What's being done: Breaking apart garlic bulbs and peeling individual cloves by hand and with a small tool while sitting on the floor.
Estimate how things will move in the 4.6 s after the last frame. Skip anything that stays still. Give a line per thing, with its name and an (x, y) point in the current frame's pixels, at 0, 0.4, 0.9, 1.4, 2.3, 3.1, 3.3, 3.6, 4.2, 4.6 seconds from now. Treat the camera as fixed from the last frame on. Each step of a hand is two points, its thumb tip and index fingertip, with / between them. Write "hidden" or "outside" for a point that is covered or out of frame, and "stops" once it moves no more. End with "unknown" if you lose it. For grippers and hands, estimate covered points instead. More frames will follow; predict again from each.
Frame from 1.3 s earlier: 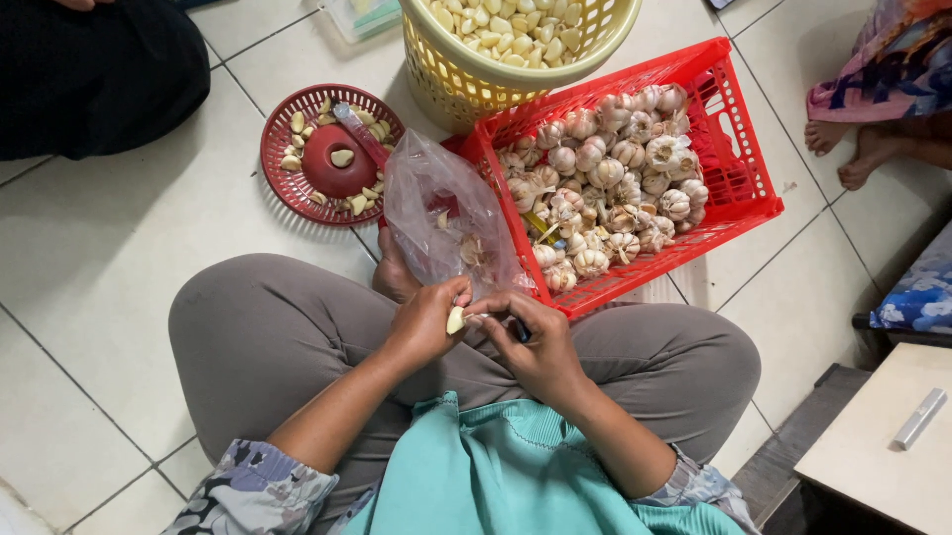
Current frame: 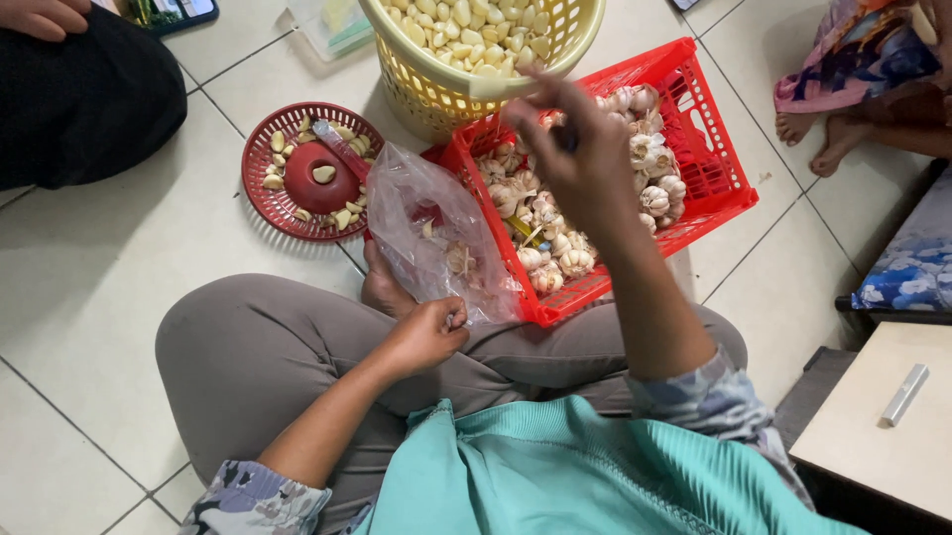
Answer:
blue-handled small knife: (565, 138) (623, 204) (657, 242) (548, 312) (496, 314) (492, 319) (512, 336) (535, 314) (523, 304) (474, 325)
yellowish garlic clove: hidden hidden hidden (482, 286) (450, 332) (447, 321) (448, 318) (444, 316) (436, 310) (432, 311)
left hand: (459, 333)/(450, 330) (463, 335)/(452, 330) (454, 325)/(442, 322) (459, 322)/(454, 312) (459, 340)/(453, 341) (465, 328)/(462, 328) (463, 321)/(458, 321) (466, 316)/(451, 322) (457, 313)/(441, 315) (454, 315)/(444, 318)
right hand: (513, 117)/(516, 97) (585, 186)/(587, 191) (576, 213)/(572, 200) (485, 296)/(479, 273) (448, 325)/(446, 327) (450, 319)/(447, 317) (452, 294)/(446, 287) (482, 288)/(484, 249) (494, 276)/(487, 257) (476, 338)/(450, 299)

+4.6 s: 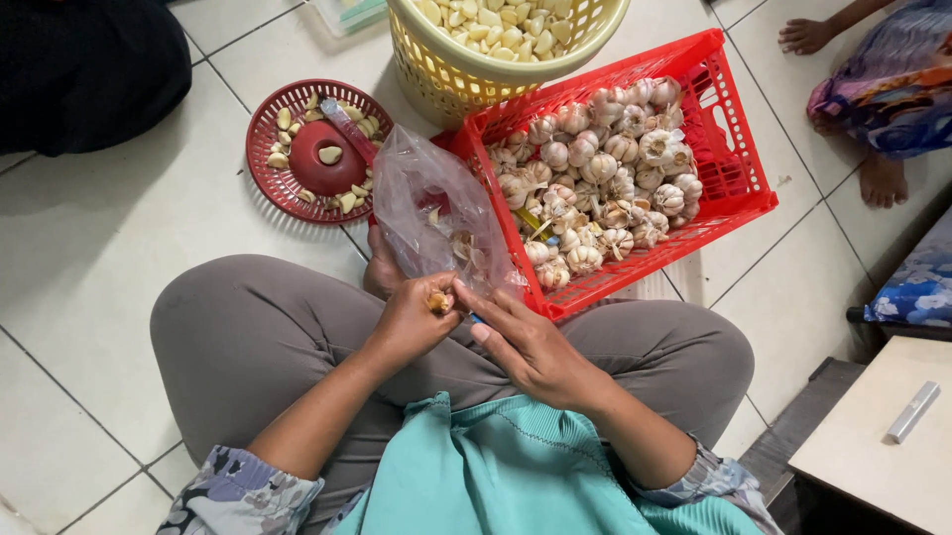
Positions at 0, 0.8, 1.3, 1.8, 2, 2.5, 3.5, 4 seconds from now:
blue-handled small knife: (480, 320) (497, 322) (502, 322) (512, 313) (514, 314) (510, 315) stops
yellowish garlic clove: (437, 302) (449, 312) (448, 318) (450, 316) (451, 314) (451, 315) (457, 299) (457, 297)
left hand: (460, 307)/(449, 309) (463, 327)/(461, 317) (471, 331)/(463, 324) (482, 314)/(473, 313) (480, 312)/(475, 309) (468, 306)/(466, 295) (469, 308)/(471, 298) (461, 310)/(455, 306)
right hand: (482, 333)/(457, 291) (465, 330)/(456, 308) (452, 344)/(449, 313) (463, 301)/(465, 293) (467, 299)/(468, 293) (473, 293)/(470, 289) (473, 299)/(466, 290) (459, 310)/(456, 296)

